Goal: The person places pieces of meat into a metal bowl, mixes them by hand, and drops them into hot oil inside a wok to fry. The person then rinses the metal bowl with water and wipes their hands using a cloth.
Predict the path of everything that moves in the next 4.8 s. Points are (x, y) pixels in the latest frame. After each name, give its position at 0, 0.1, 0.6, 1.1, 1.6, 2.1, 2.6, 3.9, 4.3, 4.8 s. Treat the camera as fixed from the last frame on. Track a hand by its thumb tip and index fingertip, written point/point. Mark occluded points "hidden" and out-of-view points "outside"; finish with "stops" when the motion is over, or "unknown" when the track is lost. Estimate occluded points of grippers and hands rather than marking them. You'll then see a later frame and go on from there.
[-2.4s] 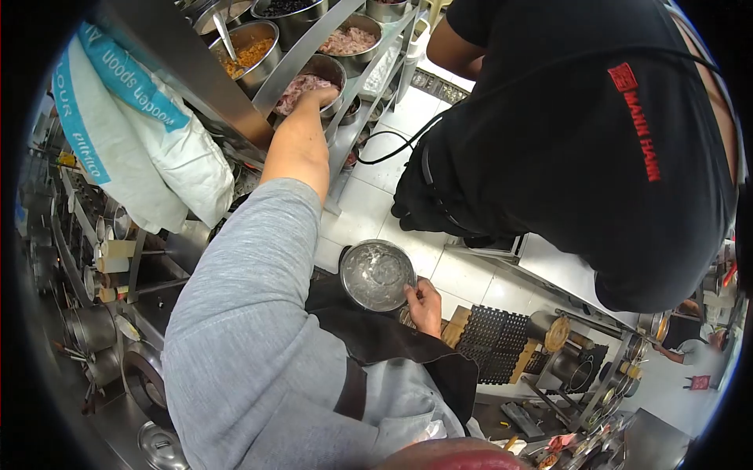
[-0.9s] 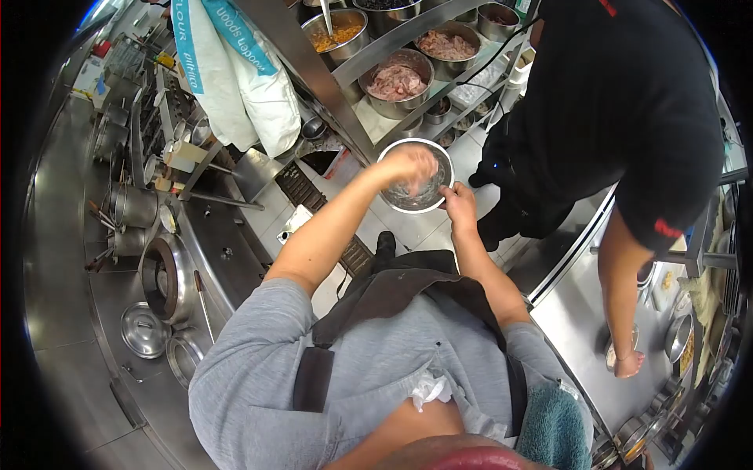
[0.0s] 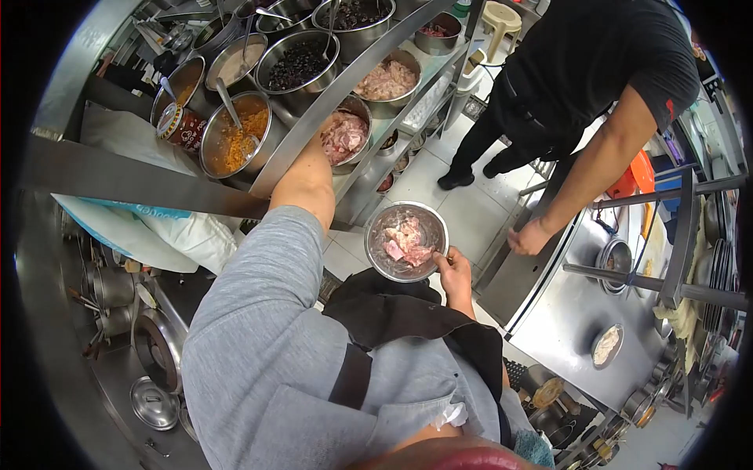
round metal mixing bowl: (406, 241) (408, 241) (423, 253) (444, 272) (433, 239) (422, 206) (435, 205) (436, 220) (439, 225) (474, 202)
bunch of raw pink meat pieces: (406, 241) (408, 241) (423, 255) (443, 274) (430, 244) (422, 211) (432, 203) (434, 224) (437, 227) (470, 203)
left hand: (347, 123)/(338, 117) (346, 123)/(338, 116) (344, 127)/(341, 113) (362, 126)/(360, 123) (342, 104)/(344, 98) (416, 207)/(415, 177) (441, 191)/(445, 177) (338, 131)/(322, 122) (355, 138)/(342, 129) (444, 173)/(446, 156)
right hand: (436, 254)/(436, 256) (439, 254)/(439, 257) (452, 267)/(452, 273) (470, 289)/(469, 292) (460, 253)/(458, 256) (450, 218)/(452, 226) (464, 218)/(465, 224) (464, 237)/(464, 243) (467, 240)/(465, 245) (501, 223)/(499, 227)

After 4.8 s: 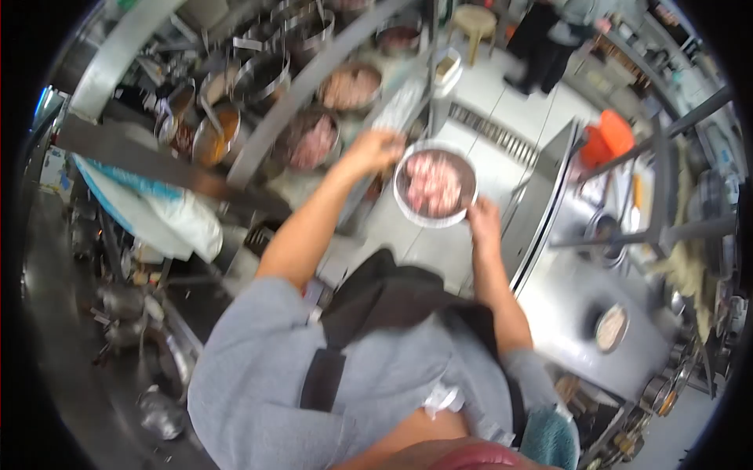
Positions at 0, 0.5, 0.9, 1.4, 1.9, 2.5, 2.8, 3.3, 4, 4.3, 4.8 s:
round metal mixing bowl: (435, 183) (437, 92) (455, 55) (474, 23) (467, 11) (480, 32) (481, 20) (482, 33) (481, 44) stops
translucent white squeeze bottle: hidden hidden hidden hidden hidden outside (530, 24) (531, 60) hidden hidden hidden
bunch of raw pink meat pieces: (432, 184) (433, 98) (451, 59) (470, 26) (465, 14) (478, 33) (479, 23) (479, 34) (479, 46) stops
left hand: (399, 158)/(401, 144) (407, 101)/(400, 94) (429, 59)/(421, 55) (454, 25)/(446, 24) (451, 12)/(442, 11) (463, 34)/(457, 31) (466, 26)/(461, 24) (467, 36)/(461, 33) (464, 47)/(458, 45) stops
right hand: (464, 200)/(465, 206) (487, 87)/(484, 96) outside unknown

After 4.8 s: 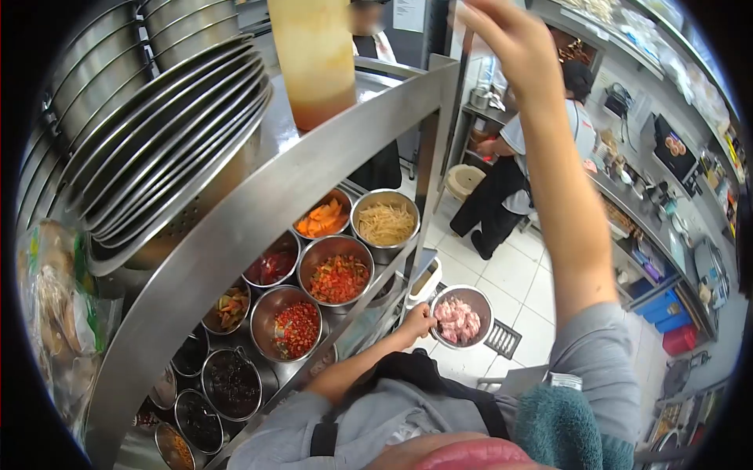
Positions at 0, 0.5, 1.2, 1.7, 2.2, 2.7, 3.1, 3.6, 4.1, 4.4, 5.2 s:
round metal mixing bowl: (461, 317) (462, 340) (468, 399) (465, 396) (474, 412) (468, 463) outside outside hidden hidden hidden
bunch of raw pink meat pieces: (456, 320) (458, 343) (464, 399) (462, 397) (474, 412) outside outside outside hidden hidden hidden
left hand: (436, 323)/(428, 318) (434, 346)/(430, 340) (361, 346)/(352, 343) (365, 335)/(366, 334) (473, 410)/(480, 389) outside/(484, 467) outside outside unknown
right hand: (463, 21)/(465, 10) (481, 359)/(479, 364) (475, 419)/(475, 420) (475, 414)/(474, 414) (482, 432)/(480, 435) outside outside unknown

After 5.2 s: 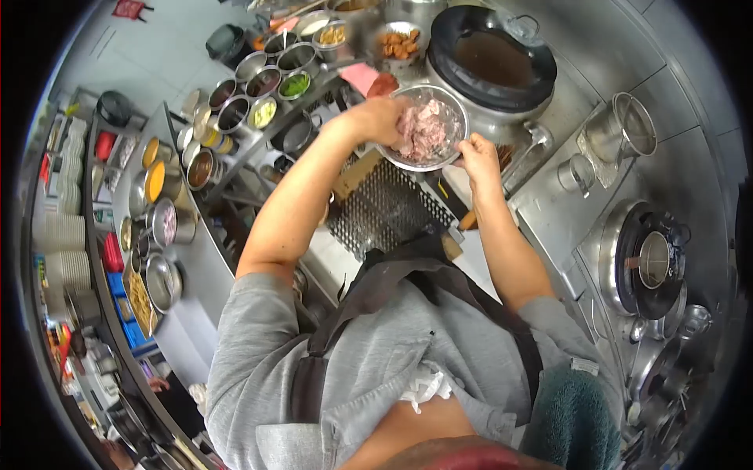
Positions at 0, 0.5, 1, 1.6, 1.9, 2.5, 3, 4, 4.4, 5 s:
round metal mixing bowl: (424, 127) (475, 113) (489, 120) (483, 110) (483, 103) (479, 109) (488, 137) (496, 169) (481, 181) (492, 172)
bunch of raw pink meat pieces: (421, 129) (479, 110) (495, 103) (482, 86) (478, 75) (467, 104) (480, 130) (487, 162) (476, 187) (491, 167)
left hand: (404, 142)/(414, 102) (471, 94)/(485, 89) (502, 84)/(514, 81) (498, 63)/(506, 63) (495, 49)/(503, 49) outside (498, 25)/(505, 23) (483, 91)/(507, 93) (486, 167)/(494, 169) (495, 139)/(517, 143)
right hand: (455, 142)/(455, 146) (499, 137)/(498, 142) (509, 149)/(508, 156) (498, 139)/(496, 143) (497, 132)/(495, 136) (492, 137)/(491, 144) (496, 167)/(493, 171) (499, 208)/(498, 204) (485, 218)/(484, 212) (502, 212)/(499, 211)

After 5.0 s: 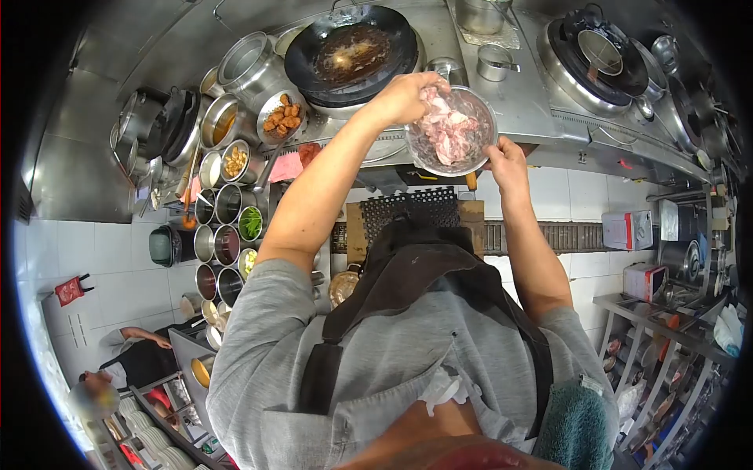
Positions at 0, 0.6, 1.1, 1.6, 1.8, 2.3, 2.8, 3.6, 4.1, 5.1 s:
round metal mixing bowl: (451, 130) (408, 99) (411, 76) (408, 72) (410, 73) (411, 82) (438, 103) (436, 83) (447, 88) (433, 93)
bunch of raw pink meat pieces: (448, 128) (399, 99) (405, 77) (409, 76) (411, 77) (411, 85) (437, 104) (455, 89) (439, 78) (427, 99)
left hand: (430, 107)/(445, 93) (379, 84)/(390, 78) (381, 75)/(389, 74) (387, 83)/(401, 81) (390, 83)/(401, 81) (337, 37)/(346, 29) (318, 33)/(327, 23) (453, 101)/(456, 76) (439, 78)/(439, 68) (390, 14)/(397, 8)
right hand: (488, 148)/(485, 150) (440, 109)/(440, 112) (437, 87)/(440, 93) (437, 81)/(443, 85) (438, 81)/(446, 88) (440, 92)/(445, 99) (466, 117)/(470, 123) (465, 102)/(469, 111) (474, 104)/(475, 110) (463, 109)/(464, 117)

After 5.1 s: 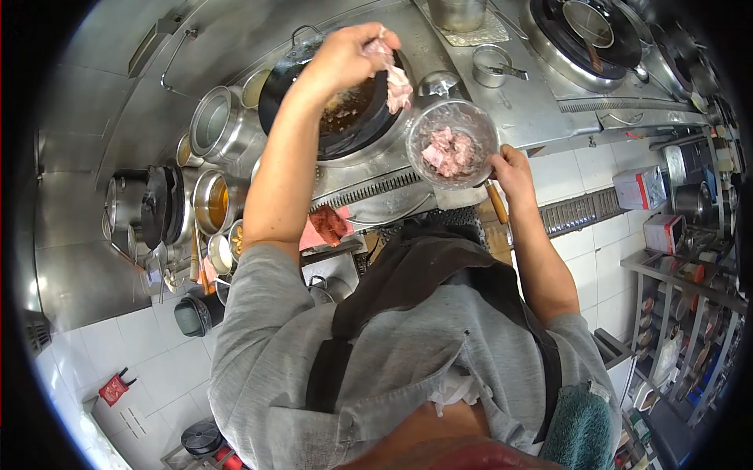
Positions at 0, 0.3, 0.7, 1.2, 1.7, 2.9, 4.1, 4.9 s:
round metal mixing bowl: (453, 143) (467, 151) (483, 160) (452, 142) (449, 136) (498, 154) (451, 137) (492, 139)
bunch of raw pink meat pieces: (448, 152) (461, 157) (476, 165) (465, 150) (444, 135) (484, 165) (472, 153) (347, 82)
left hand: (386, 61)/(393, 50) (352, 70)/(358, 66) (332, 2)/outside (466, 158)/(473, 138) (433, 121)/(432, 101) outside (472, 161)/(477, 144) (338, 37)/(341, 19)
right hand: (491, 157)/(493, 166) (504, 167)/(508, 177) (516, 181)/(518, 189) (491, 157)/(496, 164) (488, 152)/(491, 156) (530, 176)/(533, 185) (491, 145)/(498, 151) (527, 156)/(532, 164)

